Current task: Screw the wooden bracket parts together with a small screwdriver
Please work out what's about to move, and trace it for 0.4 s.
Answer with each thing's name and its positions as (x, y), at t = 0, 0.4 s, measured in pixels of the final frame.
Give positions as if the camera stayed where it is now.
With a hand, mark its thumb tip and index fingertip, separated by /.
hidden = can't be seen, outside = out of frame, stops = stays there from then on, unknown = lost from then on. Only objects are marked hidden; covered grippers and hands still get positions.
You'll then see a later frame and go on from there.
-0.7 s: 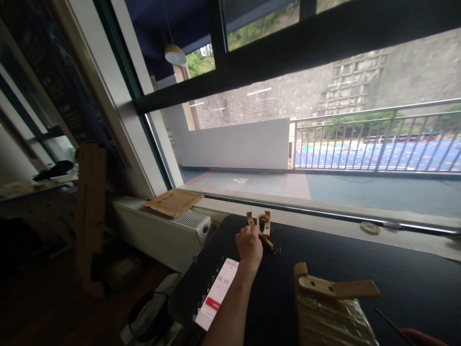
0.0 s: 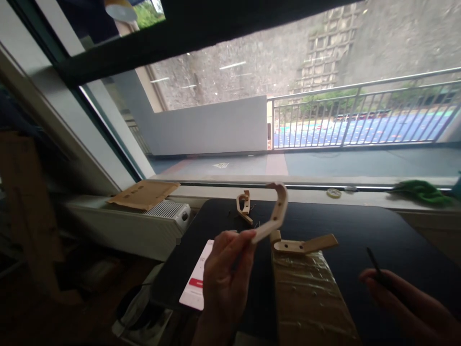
curved wooden bracket with two holes: (277, 215) (315, 280)
left hand: (248, 245)/(254, 230) (327, 327)/(337, 310)

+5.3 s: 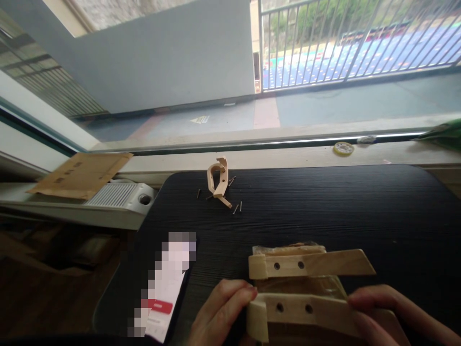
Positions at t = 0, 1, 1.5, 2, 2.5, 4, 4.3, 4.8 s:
small dark-handled screwdriver: hidden hidden hidden outside (361, 303) (360, 299) stops
curved wooden bracket with two holes: hidden hidden hidden (305, 305) (296, 286) (296, 287) (307, 287) (320, 300)
small dark screw: hidden hidden hidden hidden hidden (218, 203) (302, 293) (312, 302)

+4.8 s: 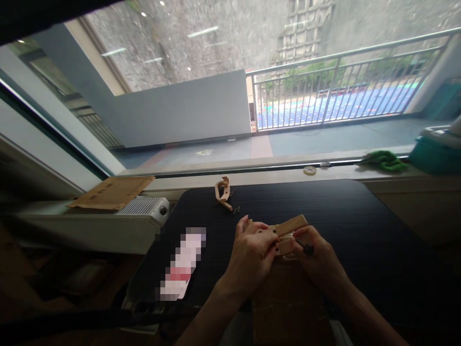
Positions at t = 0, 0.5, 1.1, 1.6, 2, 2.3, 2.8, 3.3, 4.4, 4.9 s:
small dark-handled screwdriver: (306, 248) (306, 248) (307, 249) (307, 249) (308, 249) (308, 250) (307, 249) (333, 270) (309, 249) (296, 238)
left hand: (274, 246)/(282, 245) (276, 246)/(281, 248) (277, 249)/(283, 250) (278, 250)/(283, 252) (278, 249)/(284, 253) (279, 250)/(285, 252) (278, 247)/(283, 252) (277, 247)/(287, 226) stops
right hand: (292, 240)/(296, 239) (292, 240)/(296, 239) (292, 240)/(296, 239) (292, 240)/(296, 239) (293, 241)/(296, 239) (292, 241)/(296, 239) (293, 241)/(296, 239) (322, 267)/(317, 235) unknown

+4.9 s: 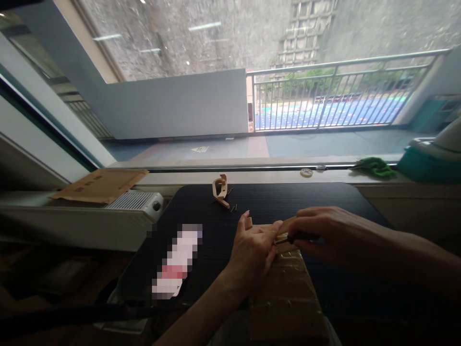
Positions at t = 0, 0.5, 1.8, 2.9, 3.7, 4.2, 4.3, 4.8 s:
small dark-handled screwdriver: (296, 236) (289, 236) (280, 234) stops
left hand: (274, 245)/(284, 223) (273, 245)/(284, 224) (279, 245)/(281, 250) (277, 245)/(277, 255) stops
right hand: (298, 241)/(287, 243) (295, 240)/(288, 246) (280, 231)/(290, 237) (289, 232)/(293, 239) (288, 229)/(293, 238) (293, 229)/(294, 237) (289, 229)/(293, 237) (290, 236)/(290, 239)

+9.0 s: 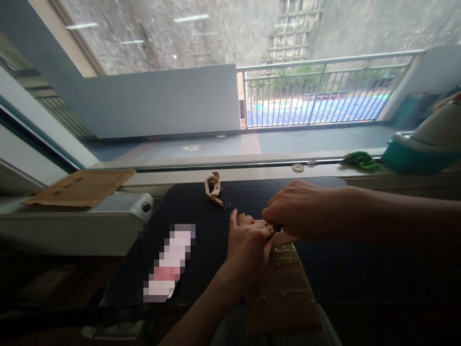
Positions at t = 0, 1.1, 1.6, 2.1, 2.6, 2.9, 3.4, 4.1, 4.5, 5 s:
curved wooden bracket with two holes: (278, 239) (277, 239) (278, 239) (277, 241) (277, 241) (266, 243) (265, 243) (277, 240) stops
left hand: (272, 239)/(271, 249) (272, 239)/(272, 249) (272, 239)/(272, 248) (272, 237)/(272, 246) (267, 242)/(273, 244) (244, 239)/(248, 225) (247, 258)/(255, 248) (269, 245)/(274, 241) (269, 242)/(272, 245) (270, 242)/(271, 245)
right hand: (288, 225)/(286, 229) (282, 225)/(291, 230) (288, 223)/(288, 231) (283, 230)/(282, 233) (281, 225)/(288, 229) (281, 224)/(287, 228) (276, 226)/(282, 227) (275, 228)/(281, 229) (273, 229)/(276, 227) (275, 228)/(279, 227)

